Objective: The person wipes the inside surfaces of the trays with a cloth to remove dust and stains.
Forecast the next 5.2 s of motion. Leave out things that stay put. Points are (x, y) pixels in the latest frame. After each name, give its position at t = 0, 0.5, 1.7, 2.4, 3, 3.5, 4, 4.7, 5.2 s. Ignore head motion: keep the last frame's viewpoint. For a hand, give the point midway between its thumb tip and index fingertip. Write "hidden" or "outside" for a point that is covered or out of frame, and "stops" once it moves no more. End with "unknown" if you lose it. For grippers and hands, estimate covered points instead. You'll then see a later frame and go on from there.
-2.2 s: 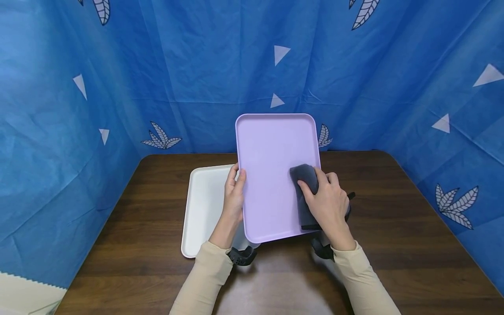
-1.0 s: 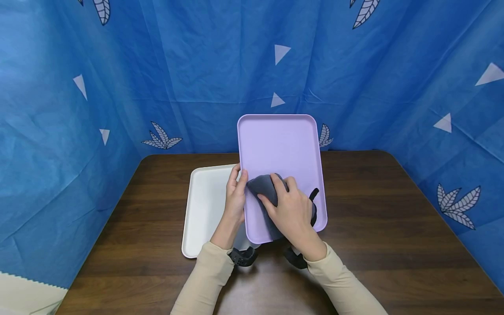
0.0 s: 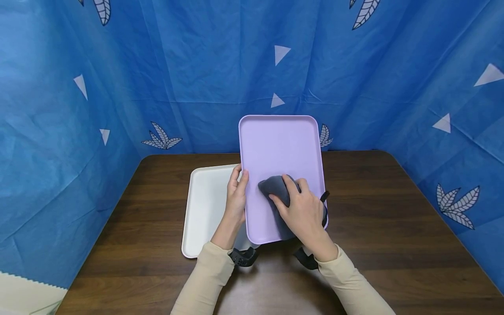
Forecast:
dark gray folded cloth: (285, 206) (307, 203) (301, 205) (273, 215) (274, 216) (293, 212) (313, 208) (309, 210) (293, 216)
right hand: (276, 187) (302, 184) (296, 186) (263, 197) (264, 198) (284, 194) (309, 189) (305, 192) (285, 198)

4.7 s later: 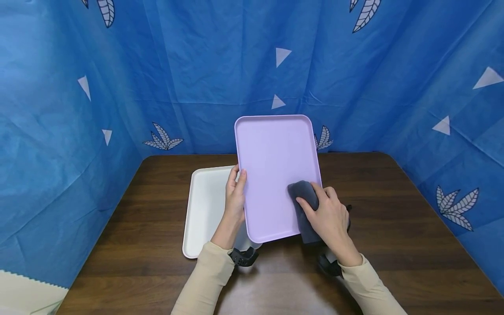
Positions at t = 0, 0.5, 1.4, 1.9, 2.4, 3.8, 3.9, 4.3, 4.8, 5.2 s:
dark gray folded cloth: (309, 211) (293, 217) (274, 225) (291, 224) (310, 219) (300, 226) (297, 228) (280, 233) (277, 235) (294, 233)
right hand: (305, 192) (285, 199) (263, 207) (282, 205) (304, 200) (292, 207) (288, 208) (270, 214) (266, 216) (284, 213)

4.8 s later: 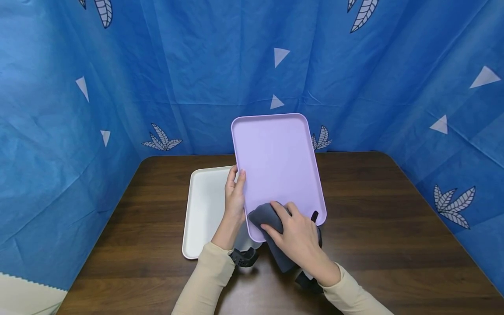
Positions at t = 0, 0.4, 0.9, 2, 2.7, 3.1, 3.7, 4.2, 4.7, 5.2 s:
dark gray folded cloth: (276, 234) (293, 233) (315, 224) (302, 230) (273, 247) (271, 249) (277, 248) (301, 239) (320, 231) (342, 222)
right hand: (265, 216) (284, 213) (307, 204) (292, 211) (259, 227) (258, 229) (266, 228) (293, 220) (315, 212) (345, 202)

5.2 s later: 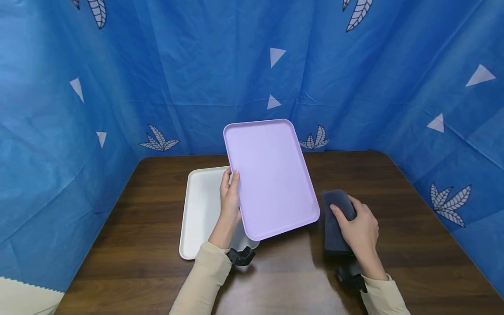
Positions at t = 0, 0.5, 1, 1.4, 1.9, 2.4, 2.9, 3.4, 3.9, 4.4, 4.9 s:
purple tray: (271, 178) (288, 185) (301, 192) (302, 194) stops
dark gray folded cloth: (339, 221) (345, 223) (343, 224) (341, 225) (337, 227) (335, 228) (335, 227) (332, 228) stops
left hand: (237, 168) (254, 172) (267, 177) (266, 179) (259, 175) (203, 184) (177, 195) (179, 203) (183, 209) (182, 207) (189, 198)
right hand: (341, 202) (346, 203) (342, 205) (340, 206) (335, 207) (334, 208) (334, 208) (332, 209) stops

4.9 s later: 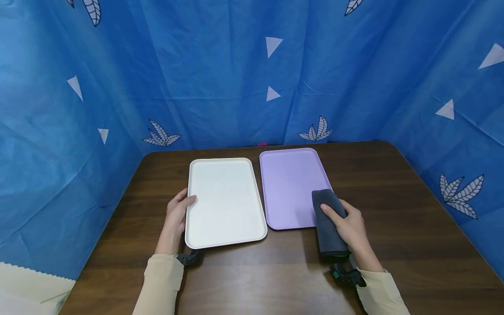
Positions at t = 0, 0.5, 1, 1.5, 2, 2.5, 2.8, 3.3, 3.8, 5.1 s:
white tray: (224, 201) (226, 200) (226, 186) (244, 169) (253, 172) (257, 174) (258, 173) (260, 174) (261, 175) (256, 172)
dark gray folded cloth: (331, 222) (329, 222) (330, 223) (333, 222) (337, 172) (293, 132) (285, 131) (272, 132) (242, 137) (263, 139)
left hand: (189, 192) (191, 186) (186, 172) (200, 156) (210, 156) (215, 158) (217, 157) (220, 157) (222, 158) (216, 156)
right hand: (329, 203) (327, 204) (327, 204) (331, 202) (335, 148) (291, 108) (284, 108) (269, 110) (236, 113) (258, 117)

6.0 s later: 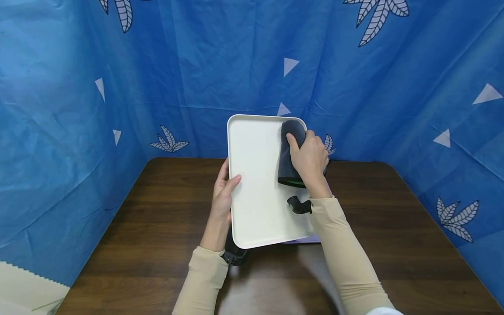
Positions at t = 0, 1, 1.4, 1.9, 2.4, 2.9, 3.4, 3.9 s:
dark gray folded cloth: (295, 154) (259, 164) (250, 167) (256, 167) (276, 165) (296, 165) (298, 166) (280, 169)
right hand: (297, 133) (256, 141) (246, 144) (252, 143) (274, 141) (298, 142) (302, 143) (279, 147)

